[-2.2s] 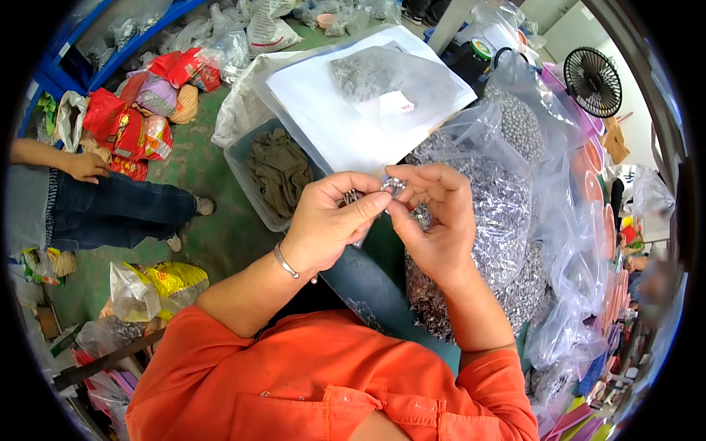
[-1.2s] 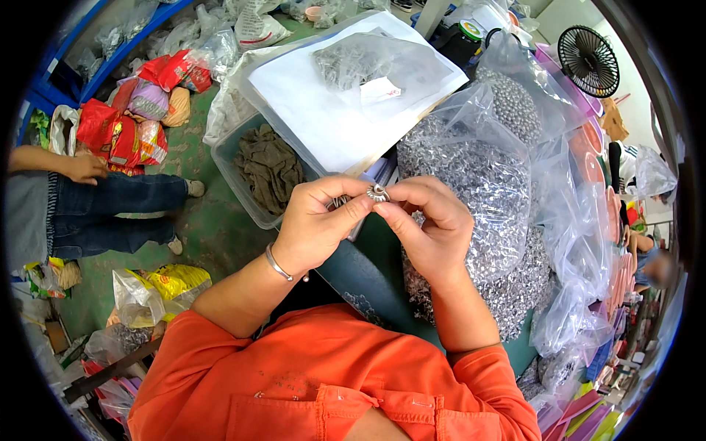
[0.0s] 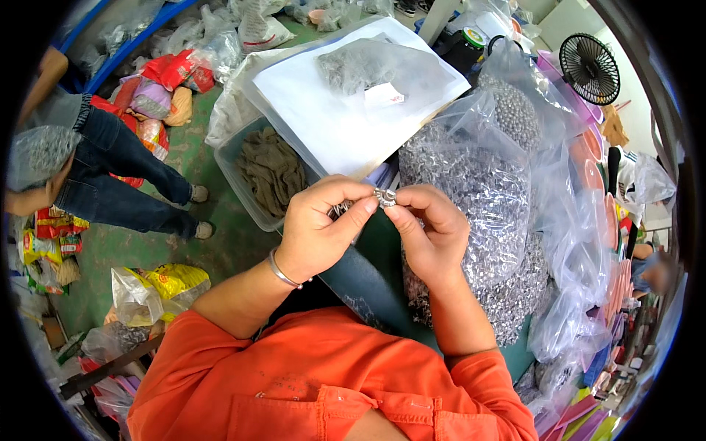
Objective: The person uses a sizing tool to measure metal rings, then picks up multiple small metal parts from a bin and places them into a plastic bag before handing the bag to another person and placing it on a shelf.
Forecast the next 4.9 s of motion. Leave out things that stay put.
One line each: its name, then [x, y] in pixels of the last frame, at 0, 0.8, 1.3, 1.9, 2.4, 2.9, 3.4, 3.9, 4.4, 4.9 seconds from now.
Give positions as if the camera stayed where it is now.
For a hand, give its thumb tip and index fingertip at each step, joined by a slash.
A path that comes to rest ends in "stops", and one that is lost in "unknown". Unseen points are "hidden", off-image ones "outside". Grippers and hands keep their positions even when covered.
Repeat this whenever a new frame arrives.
small clear plastic bag of metal rings: [368, 73] [352, 70] [363, 72] [376, 68] [372, 67] [358, 73] [376, 80] stops
handful of silver rings: [341, 207] [336, 215] hidden hidden hidden hidden [370, 243] [384, 281] [377, 293] [325, 282]
silver metal ring: hidden hidden hidden hidden hidden hidden [411, 229] [427, 277] [416, 288] [374, 267]
left hand: [369, 202]/[374, 192] [354, 190]/[366, 182] [358, 204]/[368, 196] [362, 201]/[374, 197] [365, 207]/[375, 202] [353, 216]/[365, 206] [400, 249]/[398, 236] [416, 284]/[415, 272] [408, 294]/[408, 285] [366, 281]/[363, 272]
right hand: [389, 207]/[394, 200] [388, 96]/[383, 95] [372, 83]/[374, 76] [369, 78]/[373, 72] [379, 83]/[374, 67] [380, 93]/[378, 81] [403, 236]/[401, 220] [429, 286]/[432, 268] [414, 291]/[412, 279] [375, 265]/[365, 252]

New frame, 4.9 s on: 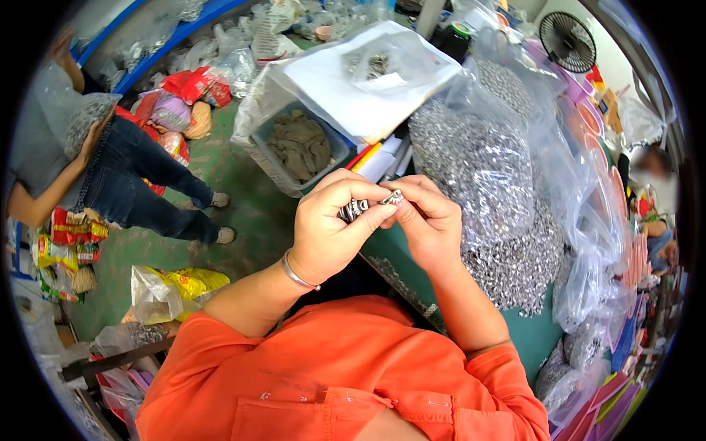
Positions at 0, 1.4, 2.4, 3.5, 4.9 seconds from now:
handful of silver rings: [352, 209] [223, 162] [211, 160] [184, 168] [186, 165]
silver metal ring: [394, 197] [242, 139] [229, 136] [199, 142] [202, 138]
left hand: [388, 208]/[385, 196] [237, 145]/[229, 142] [227, 141]/[222, 135] [197, 150]/[191, 145] [201, 144]/[195, 141]
right hand: [395, 201]/[385, 188] [248, 135]/[245, 135] [237, 131]/[233, 134] [201, 138]/[202, 138] [208, 133]/[208, 137]

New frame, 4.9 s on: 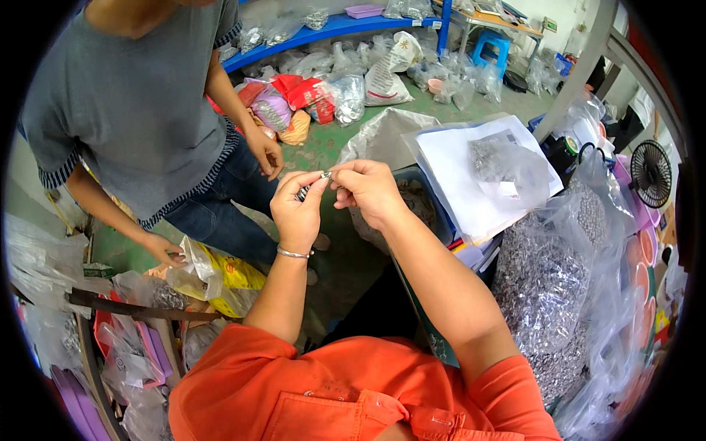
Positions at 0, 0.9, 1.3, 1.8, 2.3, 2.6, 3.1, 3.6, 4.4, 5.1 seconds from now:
small clear plastic bag of metal rings: [503, 166] [503, 166] [503, 166] [503, 166] [503, 166] [503, 166] [503, 166] [477, 147] [494, 153] [485, 152]
handful of silver rings: [302, 193] [305, 185] [343, 205] [370, 222] [397, 226] [419, 252] [476, 174] [456, 142] hidden hidden
silver metal ring: [327, 174] [372, 189] [398, 206] [409, 213] [428, 229] [443, 229] hidden hidden hidden hidden
left hand: [324, 180]/[319, 175] [326, 175]/[325, 170] [362, 204]/[364, 194] [394, 220]/[398, 210] [417, 227]/[423, 215] [431, 233]/[445, 228] [487, 153]/[500, 175] [470, 125]/[477, 129] [479, 95]/[477, 85] [485, 111]/[478, 83]
right hand: [335, 173]/[332, 175] [368, 189]/[364, 175] [397, 214]/[403, 196] [405, 224]/[418, 202] [427, 234]/[453, 214] [447, 240]/[456, 231] [502, 270]/[508, 264] [486, 191]/[484, 172] [524, 125]/[528, 114] [505, 131]/[494, 135]

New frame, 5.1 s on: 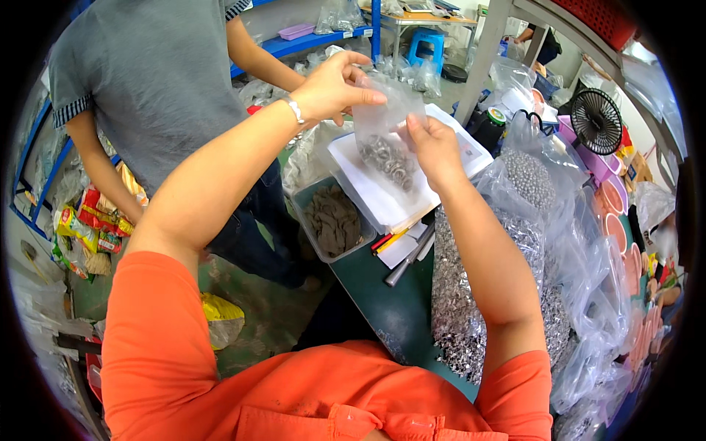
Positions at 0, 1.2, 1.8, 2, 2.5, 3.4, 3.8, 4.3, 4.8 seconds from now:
small clear plastic bag of metal rings: [387, 143] [192, 132] [139, 193] [116, 216] [76, 324] hidden hidden hidden hidden
left hand: [378, 104]/[372, 79] [162, 133]/[189, 125] [121, 200]/[129, 191] [101, 225]/[108, 217] [68, 336]/[70, 328] unknown
right hand: [407, 118]/[400, 125] [317, 308]/[315, 306] [319, 303]/[319, 302] [319, 303]/[318, 302] [321, 297]/[320, 294] [328, 292]/[328, 290] stops

